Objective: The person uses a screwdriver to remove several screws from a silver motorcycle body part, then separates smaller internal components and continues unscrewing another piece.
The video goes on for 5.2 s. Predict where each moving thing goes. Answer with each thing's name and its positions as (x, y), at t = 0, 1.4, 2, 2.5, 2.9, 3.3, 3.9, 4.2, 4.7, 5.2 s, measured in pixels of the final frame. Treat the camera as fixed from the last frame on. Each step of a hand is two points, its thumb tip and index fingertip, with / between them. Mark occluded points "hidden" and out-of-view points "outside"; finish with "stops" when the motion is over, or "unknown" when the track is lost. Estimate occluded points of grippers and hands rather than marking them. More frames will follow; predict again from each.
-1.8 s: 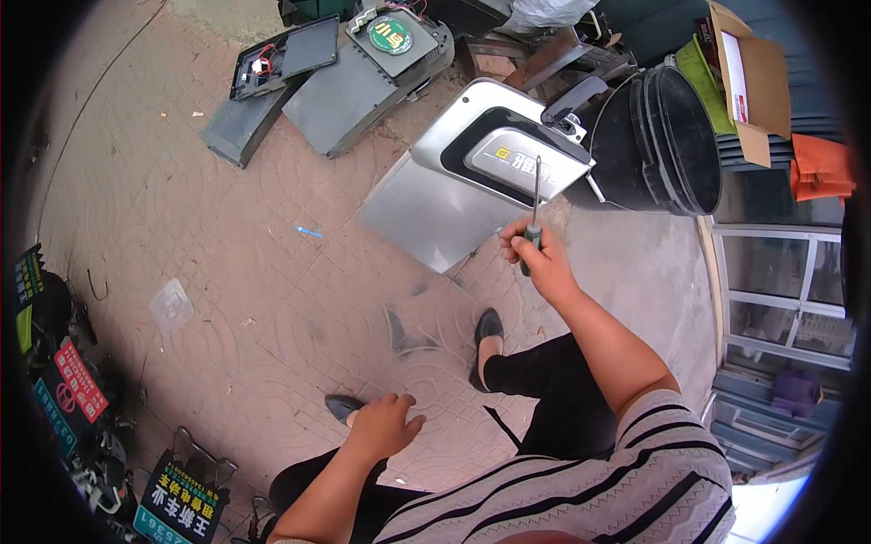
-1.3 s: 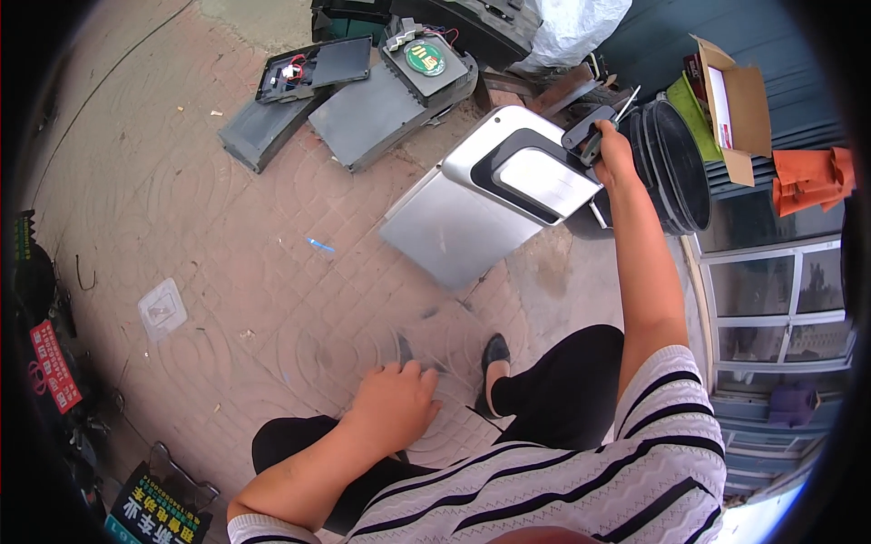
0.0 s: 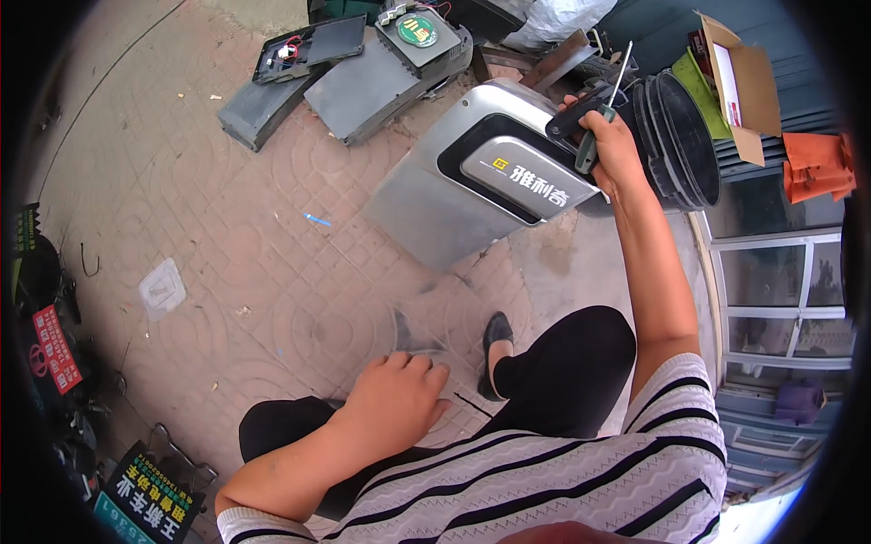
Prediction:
green-handled screwdriver: (608, 109) (605, 143) (536, 195) (504, 195) (506, 209) (521, 219) (510, 222) (515, 225) (520, 208) (529, 221)
silver battery case with black handle: (490, 170) (471, 175) (375, 165) (343, 212) (314, 221) (306, 233) (300, 234) (303, 234) (326, 232) (321, 233)
left hand: (438, 407)/(436, 374) (465, 155)/(454, 132) (308, 96)/(322, 79) (246, 162)/(257, 148) (235, 174)/(231, 171) (226, 180)/(219, 196) (217, 185)/(211, 194) (215, 181)/(217, 198) (257, 170)/(255, 199) (249, 183)/(243, 185)
right hand: (582, 115)/(577, 101) (590, 170)/(558, 129) (527, 234)/(506, 155) (509, 234)/(477, 202) (535, 236)/(515, 216) (548, 240)/(535, 224) (537, 240)/(526, 228) (542, 241)/(526, 238) (543, 223)/(537, 200) (565, 211)/(534, 207)

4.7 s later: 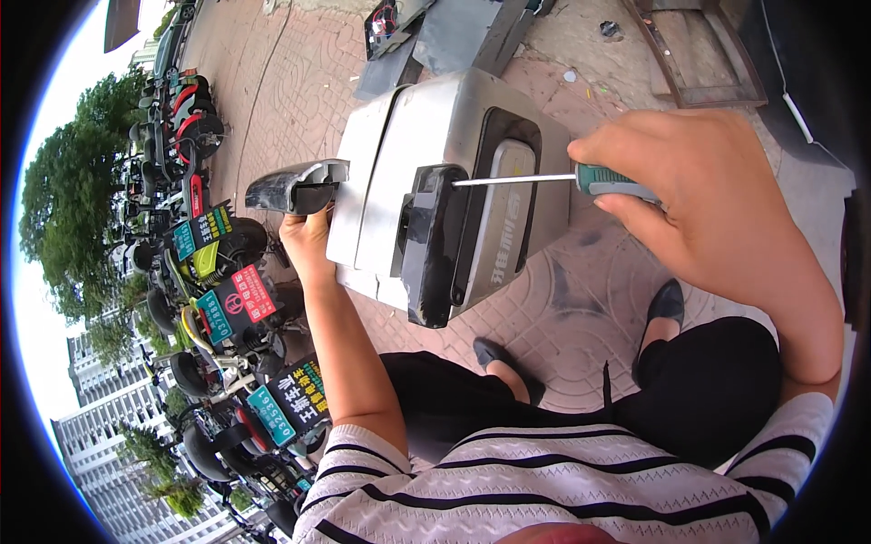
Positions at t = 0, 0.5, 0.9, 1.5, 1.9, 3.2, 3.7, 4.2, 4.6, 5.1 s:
green-handled screwdriver: (569, 177) (588, 198) (598, 189) (612, 191) (605, 187) (618, 182) (641, 185) (636, 191) (635, 190) (627, 186)
left hand: (319, 181)/(332, 198) (330, 184)/(335, 182) (339, 180)/(344, 188) (344, 176)/(346, 186) (350, 176)/(354, 183) (360, 175)/(363, 181) (359, 170)/(363, 179) stops
right hand: (622, 200)/(603, 160) (642, 184)/(610, 169) (632, 219)/(612, 181) (648, 210)/(636, 188) (677, 187)/(647, 141) (667, 212)/(645, 170) (710, 134)/(677, 143) (672, 221)/(670, 196) (674, 224)/(674, 194) (669, 214)/(653, 167)

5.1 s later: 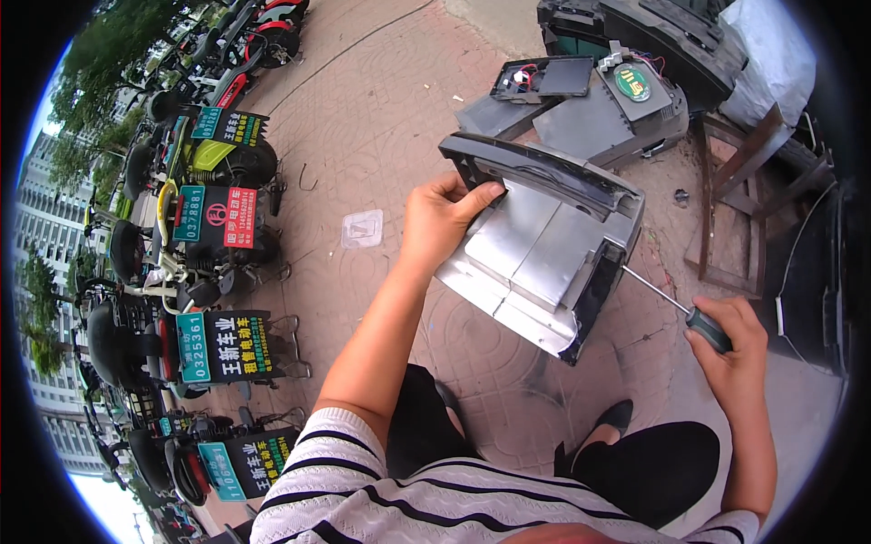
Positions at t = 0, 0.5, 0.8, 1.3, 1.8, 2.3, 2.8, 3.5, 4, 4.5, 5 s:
green-handled screwdriver: (683, 309) (676, 317) (682, 305) (680, 304) (682, 310) (685, 311) (674, 318) (680, 318) (676, 326) (674, 314) (672, 316)
left hand: (497, 187)/(481, 197) (478, 182)/(467, 192) (465, 180)/(457, 184) (468, 182)/(461, 189) (480, 186)/(471, 185) (479, 185)/(473, 186) (478, 185)/(467, 193) (483, 187)/(469, 200) (490, 191)/(474, 199) (482, 187)/(470, 200) (474, 188)/(469, 190)
right hand: (698, 334)/(705, 303) (692, 338)/(702, 297) (742, 297)/(705, 303) (706, 338)/(706, 304) (731, 301)/(701, 317) (703, 341)/(702, 308) (694, 349)/(694, 327) (695, 347)/(702, 314) (706, 331)/(679, 338) (686, 338)/(690, 305) (685, 340)/(678, 334)

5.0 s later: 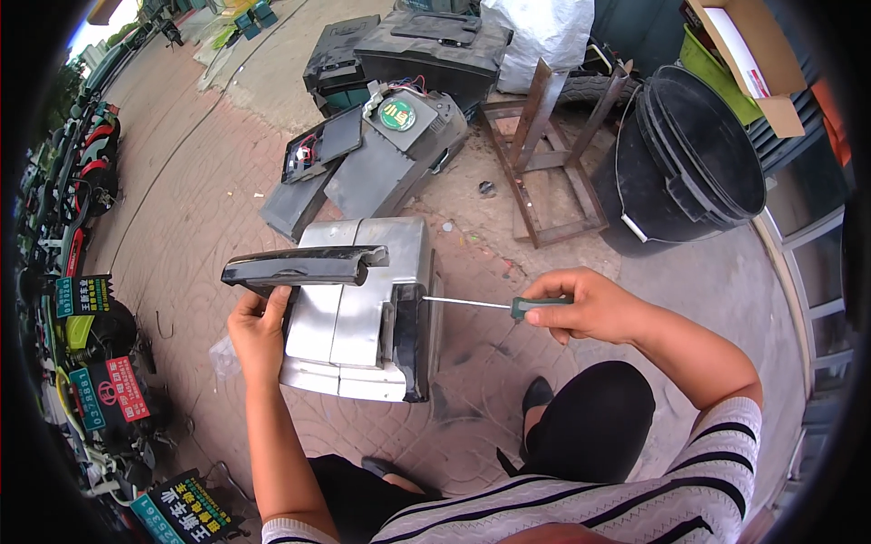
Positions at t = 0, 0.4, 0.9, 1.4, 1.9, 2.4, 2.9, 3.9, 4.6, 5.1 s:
right hand: (530, 320)/(524, 315) (536, 324)/(526, 296) (530, 310)/(509, 313) (525, 328)/(512, 301) (536, 309)/(522, 307) (530, 329)/(512, 299) (534, 319)/(525, 303) (541, 308)/(527, 323) (533, 328)/(527, 305) (531, 324)/(522, 285)

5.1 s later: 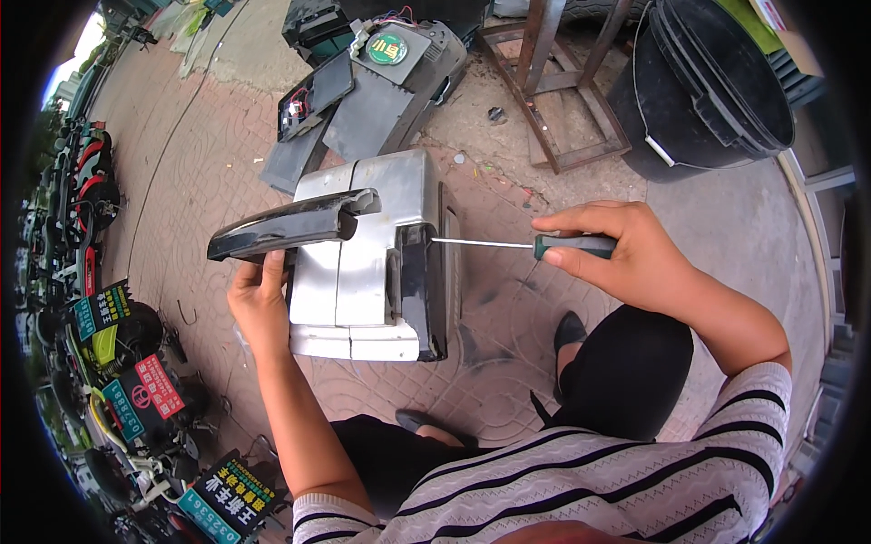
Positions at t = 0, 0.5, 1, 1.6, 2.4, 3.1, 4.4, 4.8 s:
silver battery case with black handle: (373, 256) (373, 258) (372, 258) (372, 257) (371, 262) (371, 263) (427, 259) (433, 250)
left hand: (276, 248)/(277, 246) (277, 249)/(276, 245) (273, 247)/(279, 247) (279, 247)/(281, 249) (277, 244)/(281, 253) (278, 244)/(280, 250) (336, 256)/(333, 218) (430, 348)/(423, 330)
right hand: (559, 262)/(545, 216) (571, 235)/(546, 248) (562, 264)/(544, 233) (563, 261)/(552, 230) (565, 252)/(549, 224) (567, 249)/(548, 221) (554, 254)/(563, 226) (597, 258)/(590, 229)

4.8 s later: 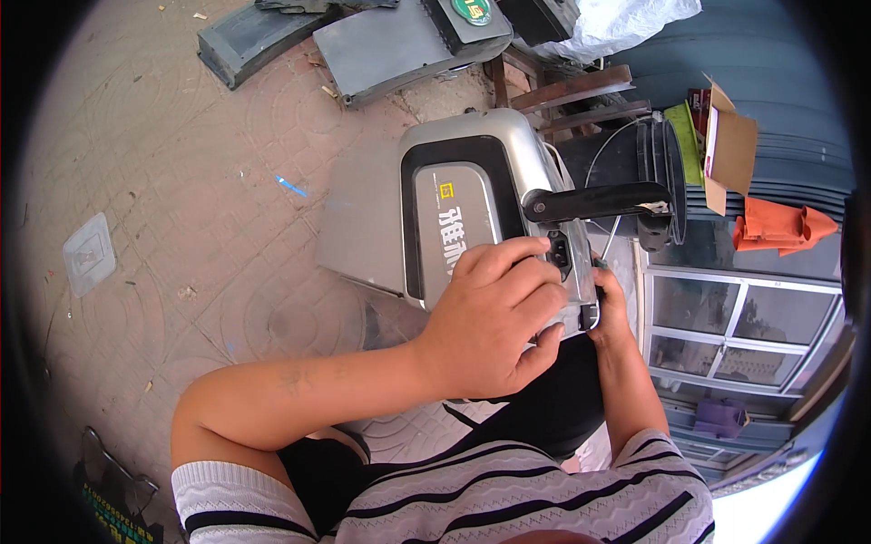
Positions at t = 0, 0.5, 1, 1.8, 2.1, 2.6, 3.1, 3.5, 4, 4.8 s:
green-handled screwdriver: hidden hidden hidden (558, 236) (523, 222) (576, 226) (577, 239) stops
silver battery case with black handle: (456, 218) (460, 223) (458, 222) (482, 233) (375, 193) (373, 201) (347, 204) (350, 205) (350, 206) (358, 208)
left hand: (546, 320)/(556, 300) (565, 353)/(566, 326) (558, 303)/(563, 261) (424, 156)/(381, 160) (282, 121)/(264, 147) (275, 135)/(264, 169) (229, 138)/(234, 166) (233, 138)/(239, 162) (237, 140)/(241, 172) (250, 143)/(246, 178)
right hand: (592, 271)/(571, 248) (600, 273)/(572, 262) (596, 277)/(569, 257) (569, 260)/(536, 224) (539, 261)/(513, 222) (592, 254)/(585, 235) (587, 262)/(583, 238) (586, 263)/(581, 240) (589, 258)/(574, 242) (581, 258)/(586, 238)

